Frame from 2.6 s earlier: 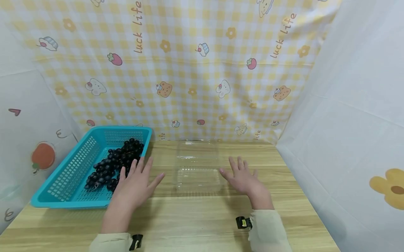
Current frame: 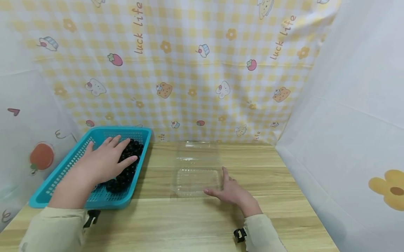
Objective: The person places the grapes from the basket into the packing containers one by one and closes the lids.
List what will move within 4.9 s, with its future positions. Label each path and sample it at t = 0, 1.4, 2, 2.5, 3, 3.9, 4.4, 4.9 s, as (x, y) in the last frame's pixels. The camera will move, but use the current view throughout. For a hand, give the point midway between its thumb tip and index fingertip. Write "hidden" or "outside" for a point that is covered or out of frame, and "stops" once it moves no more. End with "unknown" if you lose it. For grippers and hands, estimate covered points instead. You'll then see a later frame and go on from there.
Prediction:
left hand: (129, 150) (124, 145) (126, 154) (125, 154) (126, 155) (122, 168) (125, 164) (124, 169)

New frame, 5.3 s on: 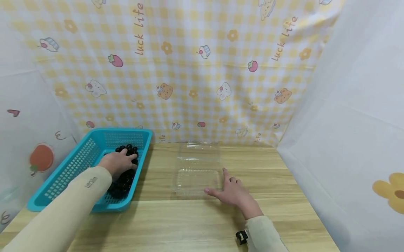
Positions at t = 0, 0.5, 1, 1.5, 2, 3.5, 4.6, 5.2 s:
large bunch of glossy black grapes: (126, 171) (126, 169) (123, 142) (134, 124) (177, 134) (208, 175) (204, 175) (205, 174)
left hand: (122, 172) (125, 167) (119, 135) (133, 111) (174, 128) (206, 167) (205, 172) (204, 166)

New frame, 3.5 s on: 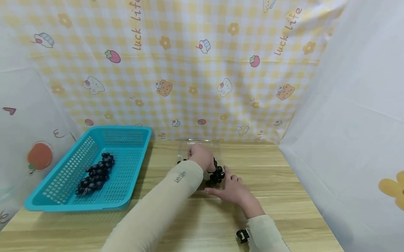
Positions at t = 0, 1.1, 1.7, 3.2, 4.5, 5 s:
left hand: (206, 165) (205, 170) (204, 164) (204, 167) (199, 170) (195, 170)

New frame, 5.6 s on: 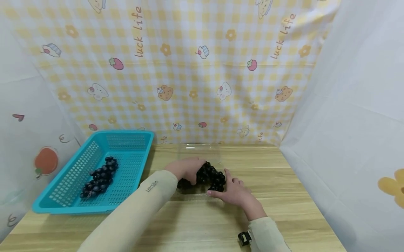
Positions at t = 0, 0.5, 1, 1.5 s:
left hand: (199, 172) (201, 169) (205, 167) (204, 167)

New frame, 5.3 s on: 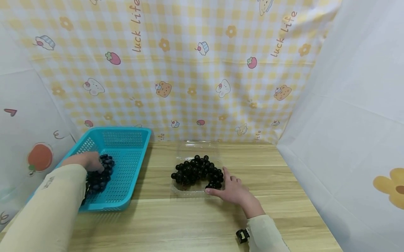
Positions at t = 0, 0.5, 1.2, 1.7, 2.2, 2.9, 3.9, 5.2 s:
small bunch of blue-black grapes: hidden hidden (102, 149) (115, 145) (145, 151) (186, 162) (211, 177) (214, 180)

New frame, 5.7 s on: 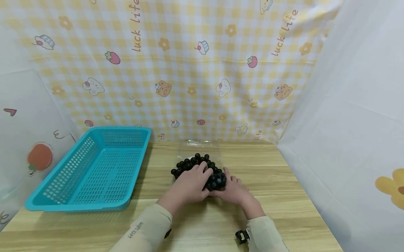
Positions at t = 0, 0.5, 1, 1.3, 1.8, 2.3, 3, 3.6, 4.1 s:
small bunch of blue-black grapes: (213, 182) (212, 182) (213, 183) (213, 183) (213, 184) (213, 184) (210, 184) (208, 184) (202, 183)
left hand: (208, 183) (210, 183) (208, 189) (206, 190) (208, 191) (213, 186) (216, 193) (212, 176) (187, 151)

